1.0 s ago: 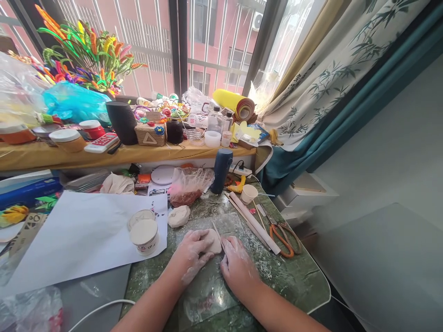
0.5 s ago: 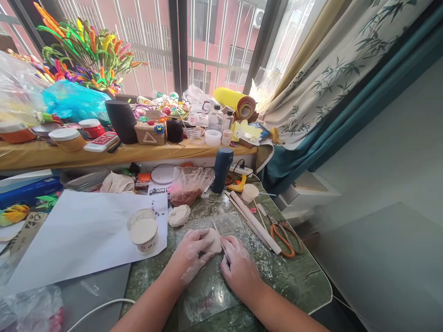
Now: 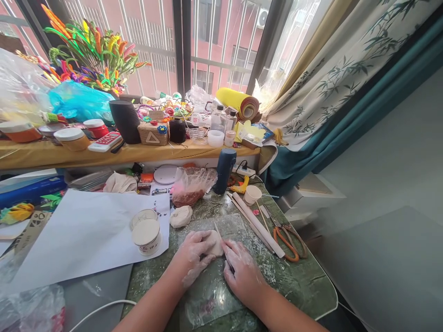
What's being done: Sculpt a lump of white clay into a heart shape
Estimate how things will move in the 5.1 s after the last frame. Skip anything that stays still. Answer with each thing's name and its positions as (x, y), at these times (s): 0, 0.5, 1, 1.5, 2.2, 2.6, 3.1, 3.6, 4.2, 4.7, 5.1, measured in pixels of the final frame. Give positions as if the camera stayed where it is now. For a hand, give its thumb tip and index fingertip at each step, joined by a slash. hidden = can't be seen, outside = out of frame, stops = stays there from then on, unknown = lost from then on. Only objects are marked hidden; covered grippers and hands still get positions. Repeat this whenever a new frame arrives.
thin clay sculpting tool: (222, 242) (221, 247) (219, 248) (224, 242) (222, 241) (223, 242) (222, 239) (223, 239) (223, 243) (228, 237) (230, 236)
left hand: (213, 256)/(217, 245) (213, 256)/(219, 242) (213, 256)/(218, 244) (212, 255)/(217, 243) (213, 254)/(218, 244) (213, 254)/(218, 242) (213, 254)/(217, 243) (213, 253)/(217, 243) (214, 252)/(216, 244) (211, 255)/(213, 229) (213, 248)/(213, 225)
right hand: (230, 263)/(219, 244) (229, 266)/(218, 243) (228, 261)/(218, 250) (233, 252)/(225, 245) (229, 255)/(223, 254) (231, 252)/(223, 248) (230, 251)/(221, 249) (230, 253)/(222, 249) (228, 258)/(222, 254) (237, 249)/(229, 239) (238, 247)/(229, 238)

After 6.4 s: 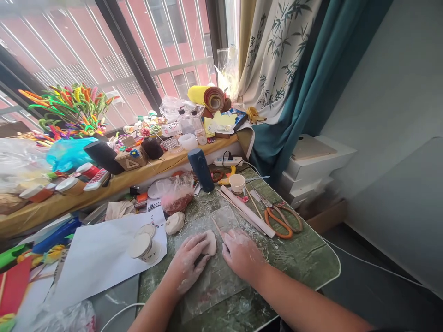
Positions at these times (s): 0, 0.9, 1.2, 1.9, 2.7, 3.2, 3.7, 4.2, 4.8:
flattened white clay piece: (209, 243) (208, 245) (208, 244) (209, 245) (208, 245) (208, 245) (208, 245) (207, 245) (204, 228)
thin clay sculpting tool: (219, 231) (215, 238) (215, 237) (218, 237) (212, 239) (217, 242) (215, 241) (217, 235) (220, 233)
left hand: (207, 255)/(211, 243) (208, 256)/(211, 244) (207, 256)/(211, 244) (207, 257)/(211, 245) (207, 257)/(211, 244) (207, 256)/(211, 245) (207, 256)/(211, 246) (207, 257)/(209, 248) (210, 235)/(211, 228)
right hand: (227, 244)/(221, 237) (222, 253)/(216, 249) (223, 253)/(215, 244) (224, 251)/(216, 244) (223, 254)/(215, 252) (226, 253)/(220, 251) (223, 255)/(218, 254) (228, 247)/(221, 243) (228, 245)/(219, 238)

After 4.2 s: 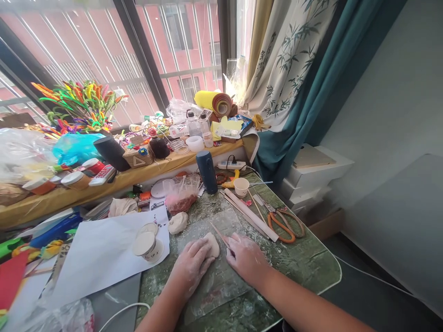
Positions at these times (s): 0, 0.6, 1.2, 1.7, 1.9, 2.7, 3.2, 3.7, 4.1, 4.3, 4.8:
flattened white clay piece: (212, 245) (208, 229) (203, 216) (214, 256) (215, 256) (216, 256) (215, 256) (216, 254) (216, 255) (215, 256) (213, 258)
thin clay sculpting tool: (221, 237) (224, 235) (230, 228) (228, 225) (225, 232) (216, 244) (216, 245) (218, 246) (216, 245) (215, 246) (212, 247)
left hand: (211, 257)/(213, 248) (214, 236)/(215, 229) (195, 211)/(200, 207) (209, 248)/(212, 238) (211, 257)/(214, 244) (211, 269)/(221, 256) (211, 271)/(221, 258) (211, 271)/(221, 258) (211, 271)/(218, 262) (212, 272)/(217, 263) (213, 271)/(221, 260)
right hand: (232, 249)/(225, 245) (232, 247)/(223, 240) (235, 238)/(228, 229) (236, 238)/(229, 230) (233, 243)/(226, 236) (231, 258)/(221, 252) (232, 259)/(220, 254) (232, 258)/(217, 251) (230, 258)/(216, 251) (233, 259)/(216, 252) (231, 264)/(212, 255)

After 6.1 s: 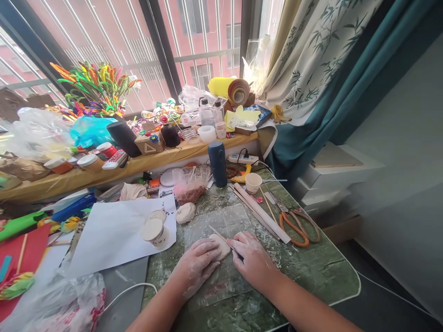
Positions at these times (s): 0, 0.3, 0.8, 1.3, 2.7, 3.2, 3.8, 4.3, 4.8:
thin clay sculpting tool: (224, 240) (221, 241) (225, 240) (225, 242) (220, 238) (218, 240) (219, 244) (229, 249) (229, 252)
left hand: (216, 262)/(225, 253) (216, 262)/(225, 253) (217, 262)/(225, 252) (217, 261)/(225, 253) (217, 263)/(224, 256) (217, 264)/(226, 254) (213, 261)/(222, 249) (222, 261)/(228, 234) (214, 266)/(223, 240)
right hand: (236, 250)/(225, 246) (236, 254)/(222, 247) (237, 247)/(227, 243) (236, 252)/(223, 245) (236, 256)/(219, 246) (232, 261)/(219, 254) (233, 260)/(223, 256) (233, 253)/(224, 242) (233, 260)/(224, 261)

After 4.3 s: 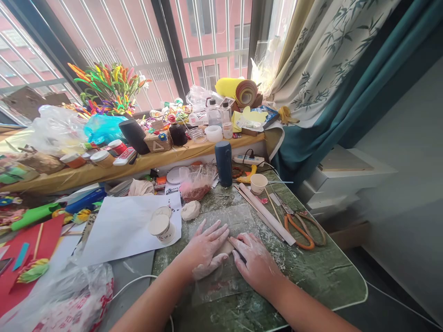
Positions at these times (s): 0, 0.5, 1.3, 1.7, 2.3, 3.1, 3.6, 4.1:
flattened white clay piece: (225, 247) (224, 248) (223, 246) (222, 245) (222, 242) (220, 236) stops
thin clay sculpting tool: (233, 247) (233, 250) (229, 243) (237, 231) (234, 230) (233, 240) (229, 230) (224, 221)
left hand: (226, 259)/(232, 232) (218, 263)/(227, 238) (216, 264)/(226, 241) (212, 255)/(208, 228) (220, 255)/(222, 227) (219, 248)/(221, 223) (218, 247)/(221, 222) (220, 247)/(221, 229)
right hand: (237, 251)/(229, 240) (237, 258)/(229, 259) (237, 255)/(228, 253) (247, 243)/(239, 240) (242, 241)/(236, 233) (240, 252)/(231, 236) (236, 241)/(228, 232) (234, 235)/(226, 226)

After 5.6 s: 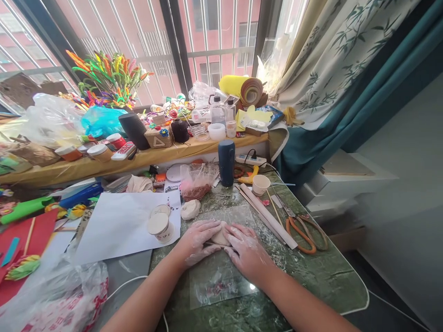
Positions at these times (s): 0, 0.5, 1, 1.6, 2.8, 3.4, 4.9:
left hand: (220, 251)/(224, 226) (218, 246)/(226, 226) (218, 247)/(222, 220) (218, 245)/(224, 222) (220, 238)/(225, 223) (220, 232)/(221, 222) (217, 251)/(222, 225)
right hand: (228, 249)/(221, 233) (229, 245)/(222, 232) (230, 246)/(225, 227) (230, 245)/(223, 226) (232, 239)/(224, 230) (234, 236)/(225, 228) (228, 255)/(224, 228)

